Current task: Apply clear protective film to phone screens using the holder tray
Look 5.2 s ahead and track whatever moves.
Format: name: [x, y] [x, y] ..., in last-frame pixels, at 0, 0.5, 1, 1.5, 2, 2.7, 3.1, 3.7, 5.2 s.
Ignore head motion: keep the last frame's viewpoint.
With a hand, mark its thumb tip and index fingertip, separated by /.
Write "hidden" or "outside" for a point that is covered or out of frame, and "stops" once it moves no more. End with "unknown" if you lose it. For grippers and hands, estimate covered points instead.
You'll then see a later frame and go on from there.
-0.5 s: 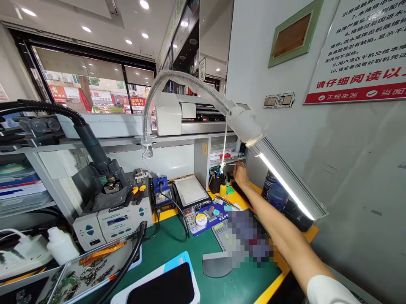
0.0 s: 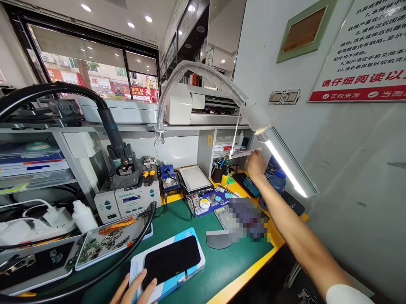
white film package with rainbow stripe: hidden [237, 197] outside outside outside outside outside outside outside
right hand: [246, 157]/[248, 155] [254, 201]/[251, 202] outside/[215, 301] outside outside outside outside outside outside

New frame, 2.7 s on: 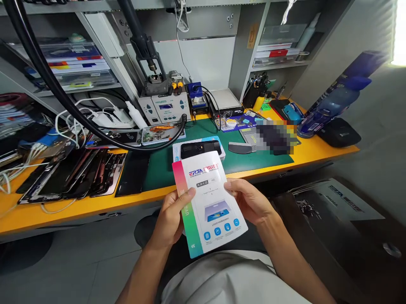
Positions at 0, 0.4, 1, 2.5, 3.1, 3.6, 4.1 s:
white film package with rainbow stripe: [209, 203] [206, 207] [199, 201] [183, 217] [124, 237] [48, 165] [60, 172]
clear protective film: hidden hidden hidden [209, 216] [210, 213] [224, 197] [209, 147]
left hand: [197, 191]/[203, 183] [197, 195]/[201, 191] [194, 194]/[198, 201] [174, 223]/[194, 192] [122, 222]/[116, 213] outside/[5, 166] [44, 181]/[40, 195]
right hand: [223, 184]/[211, 185] [221, 187]/[219, 192] [221, 189]/[215, 186] [202, 198]/[206, 200] [212, 189]/[218, 196] [226, 171]/[230, 182] [208, 136]/[210, 138]

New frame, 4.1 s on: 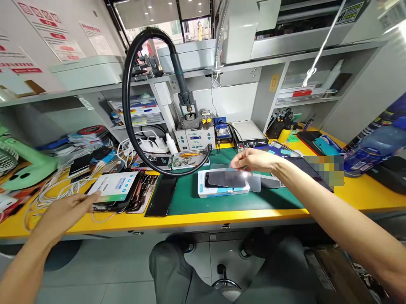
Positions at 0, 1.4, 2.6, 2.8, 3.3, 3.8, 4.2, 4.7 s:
clear protective film: [235, 179] [221, 171] [221, 172] [222, 172] [222, 175] [218, 177] [220, 177] [222, 176]
gray and black squeegee: [270, 182] [270, 182] [270, 182] [270, 182] [263, 178] [234, 175] [236, 176] [244, 167]
left hand: [106, 194]/[100, 204] [212, 184]/[213, 177] [212, 185]/[213, 179] [212, 184]/[213, 179] [211, 187]/[214, 180] [208, 187]/[214, 186] stops
right hand: [235, 168]/[237, 170] [243, 186]/[238, 176] [244, 186]/[237, 176] [254, 177]/[249, 167] [268, 189]/[261, 177] [238, 176]/[235, 173] [239, 177]/[235, 175] [246, 172]/[244, 168]

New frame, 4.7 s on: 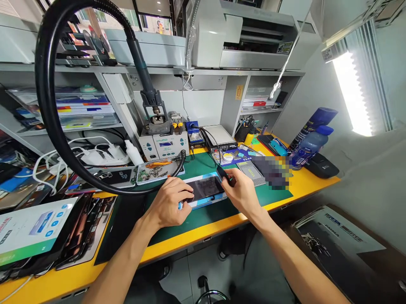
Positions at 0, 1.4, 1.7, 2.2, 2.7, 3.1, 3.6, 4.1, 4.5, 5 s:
gray and black squeegee: [223, 175] [184, 191] [189, 189] [184, 189] [185, 186] [187, 185] [189, 189] [215, 185] stops
left hand: [186, 202]/[194, 202] [253, 218]/[236, 194] [252, 218]/[235, 192] [253, 218]/[236, 194] [249, 216]/[237, 192] [249, 216]/[236, 192] [248, 216]/[236, 191] [234, 211]/[220, 195] [228, 210]/[218, 194] [229, 211]/[218, 195]
right hand: [225, 179]/[223, 175] [190, 191]/[195, 189] [194, 189]/[199, 187] [188, 186]/[193, 186] [200, 186]/[198, 190] [202, 185]/[201, 188] [200, 187]/[200, 190] [227, 183]/[224, 184] [224, 179]/[221, 181] [222, 177]/[219, 181]

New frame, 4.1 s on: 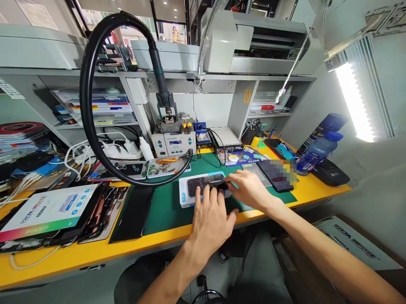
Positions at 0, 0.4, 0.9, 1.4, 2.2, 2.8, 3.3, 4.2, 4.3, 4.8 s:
black phone screen: [206, 183] [206, 183] [206, 183] [206, 183] [206, 183] [206, 183] [206, 183] [212, 184] [212, 186] [214, 193]
clear protective film: [206, 183] [206, 183] [206, 183] [206, 183] [206, 183] [206, 183] [206, 183] [214, 184] [214, 186] [216, 194]
gray and black squeegee: [219, 182] [217, 182] [217, 181] [217, 175] [214, 182] [198, 185] [245, 180] stops
left hand: [235, 209]/[224, 192] [230, 208]/[222, 192] [231, 208]/[222, 192] [199, 200]/[204, 191] [191, 203]/[199, 196] [190, 205]/[197, 198] [203, 191]/[206, 189] [216, 205]/[219, 202] [222, 211]/[223, 209] [215, 211]/[222, 206]
right hand: [231, 182]/[228, 183] [228, 178]/[225, 180] [226, 176]/[223, 180] [220, 174]/[215, 173] [218, 181]/[213, 179] [200, 183]/[202, 181] [247, 180]/[254, 180] [227, 182]/[228, 184] [226, 181]/[229, 185] [228, 195]/[234, 198]

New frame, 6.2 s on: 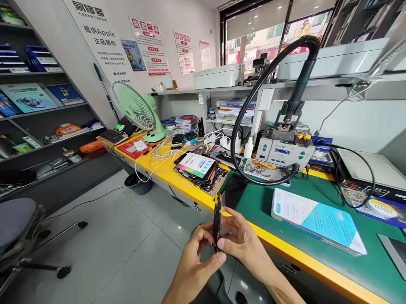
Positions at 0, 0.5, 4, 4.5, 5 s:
black phone screen: [217, 223] [202, 192] [179, 144] [217, 172] [232, 177]
clear protective film: [223, 218] [245, 219] hidden hidden hidden
left hand: [223, 252]/[215, 246] [197, 201]/[202, 195] [178, 142]/[182, 146] [204, 173]/[222, 171] [218, 177]/[236, 175]
right hand: [219, 241]/[222, 210] [238, 225]/[239, 205] unknown

